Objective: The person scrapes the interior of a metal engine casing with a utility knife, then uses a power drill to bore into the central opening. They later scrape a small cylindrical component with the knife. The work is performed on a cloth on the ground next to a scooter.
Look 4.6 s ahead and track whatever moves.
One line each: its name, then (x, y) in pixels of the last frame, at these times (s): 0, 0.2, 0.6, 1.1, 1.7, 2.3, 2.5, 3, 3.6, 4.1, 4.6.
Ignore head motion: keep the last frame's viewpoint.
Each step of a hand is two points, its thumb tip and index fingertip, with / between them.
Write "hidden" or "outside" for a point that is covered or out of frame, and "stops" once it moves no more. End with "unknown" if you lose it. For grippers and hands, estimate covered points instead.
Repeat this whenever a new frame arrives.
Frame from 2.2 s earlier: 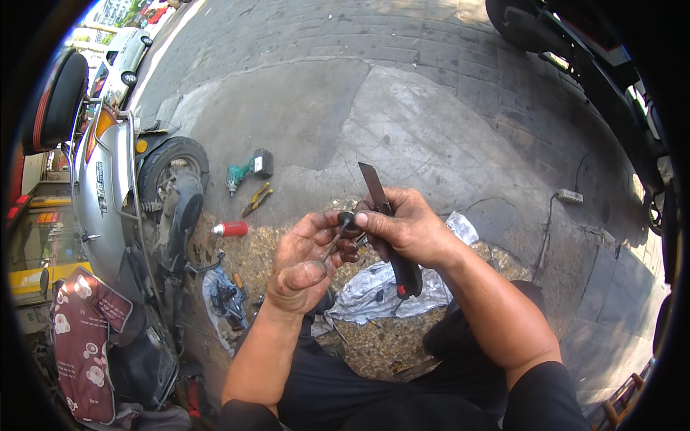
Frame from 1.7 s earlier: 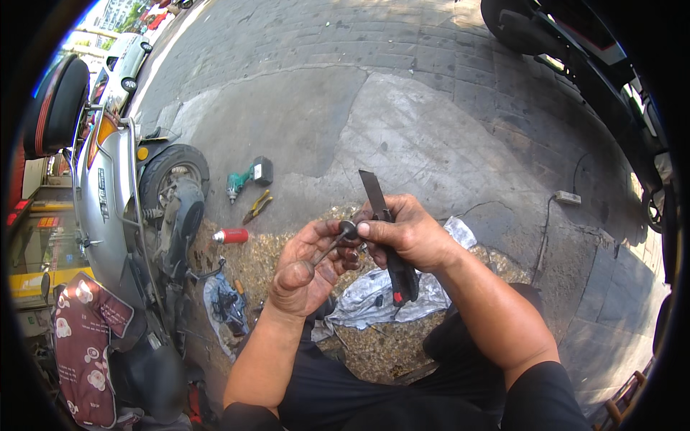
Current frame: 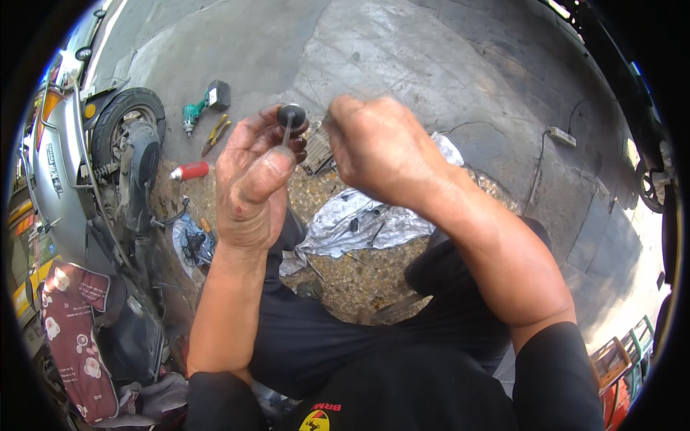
black utility knife: (327, 124) (342, 111) (312, 154) (313, 156) (313, 166) (337, 145) (340, 138) (425, 92) (459, 79) (448, 86) (423, 109)
metal engine valve: (288, 129) (289, 133) (287, 143) (286, 145) (293, 148) (320, 139) (324, 138) (351, 150) (415, 230) (415, 230) hidden
metal engine valve: (377, 233) (377, 233) hidden hidden hidden hidden hidden hidden (383, 229) (384, 196) (384, 107)
left hand: (282, 165)/(282, 104) (289, 164)/(284, 110) (278, 181)/(282, 117) (278, 191)/(275, 116) (289, 201)/(287, 114) (337, 180)/(308, 116) (331, 174)/(313, 119) (368, 177)/(352, 137) (397, 240)/(385, 235) (380, 248)/(377, 244) (373, 117)/(369, 107)
right hand: (347, 150)/(344, 141) (352, 149)/(350, 138) (319, 169)/(322, 157) (328, 168)/(329, 158) (326, 182)/(329, 171) (342, 147)/(349, 144) (339, 158)/(348, 154) (400, 64)/(404, 75) (414, 33)/(421, 53) (413, 66)/(420, 75) (385, 87)/(392, 96)

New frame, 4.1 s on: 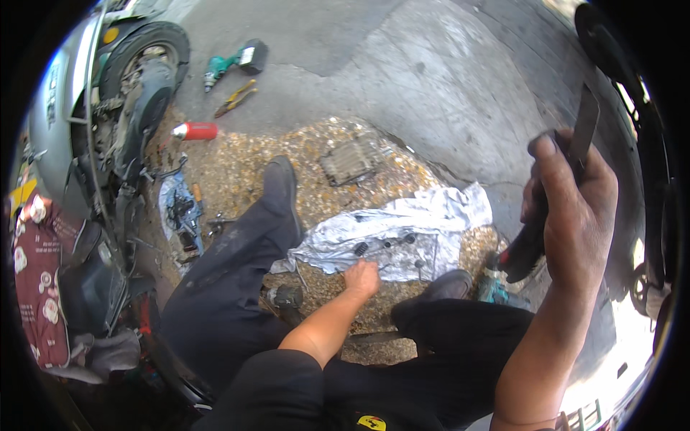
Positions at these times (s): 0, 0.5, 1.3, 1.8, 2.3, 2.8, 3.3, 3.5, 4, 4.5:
black utility knife: (558, 189) (521, 200) (458, 203) (477, 192) (413, 184) (542, 159) (400, 182) (386, 198) (375, 214) (390, 178)
metal engine valve: (405, 234) (471, 165) (393, 137) (378, 145) (400, 216) (390, 186) (371, 195) (368, 175) (358, 176) (364, 199)
left hand: (375, 275)/(372, 269) (450, 169)/(451, 155) (409, 226)/(374, 88) (392, 270)/(363, 85) (394, 334)/(404, 123) (364, 327)/(386, 110) (354, 340)/(382, 105) (360, 323)/(370, 101) (316, 316)/(363, 103) (350, 322)/(362, 117)
right hand: (537, 144)/(530, 152) (495, 152)/(492, 163) (408, 182)/(417, 166) (436, 171)/(439, 160) (402, 212)/(408, 201) (524, 134)/(512, 94) (391, 203)/(410, 188) (366, 226)/(384, 208) (363, 258)/(371, 223) (395, 204)/(413, 186)

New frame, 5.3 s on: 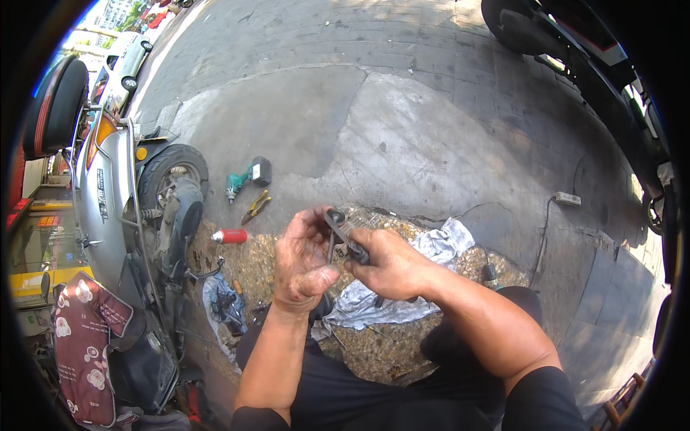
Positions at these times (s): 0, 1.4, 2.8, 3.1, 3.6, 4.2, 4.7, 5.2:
black utility knife: (351, 245) (373, 203) (345, 245) (358, 234) (368, 215) (356, 226) (378, 199) (349, 245)
left hand: (336, 271)/(328, 205) (323, 272)/(321, 203) (319, 269)/(320, 203) (334, 278)/(330, 207) (320, 269)/(321, 202) (331, 273)/(329, 208) (325, 270)/(323, 203) (328, 264)/(325, 199)
right hand: (349, 257)/(360, 248) (369, 223)/(381, 215) (350, 269)/(352, 252) (359, 249)/(366, 238) (360, 230)/(371, 220) (364, 232)/(373, 220) (385, 216)/(390, 206) (351, 267)/(347, 248)

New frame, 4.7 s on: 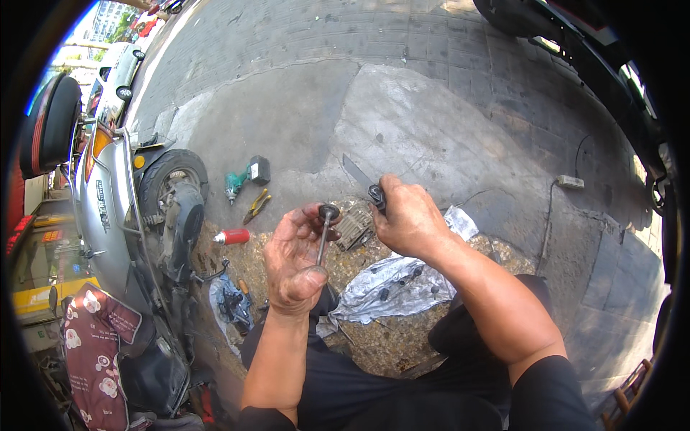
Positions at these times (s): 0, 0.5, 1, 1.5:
black utility knife: (373, 191) (346, 239) (358, 210) (374, 191)
right hand: (381, 208)/(386, 197) (349, 262)/(344, 242) (363, 223)/(372, 213) (374, 208)/(383, 200)

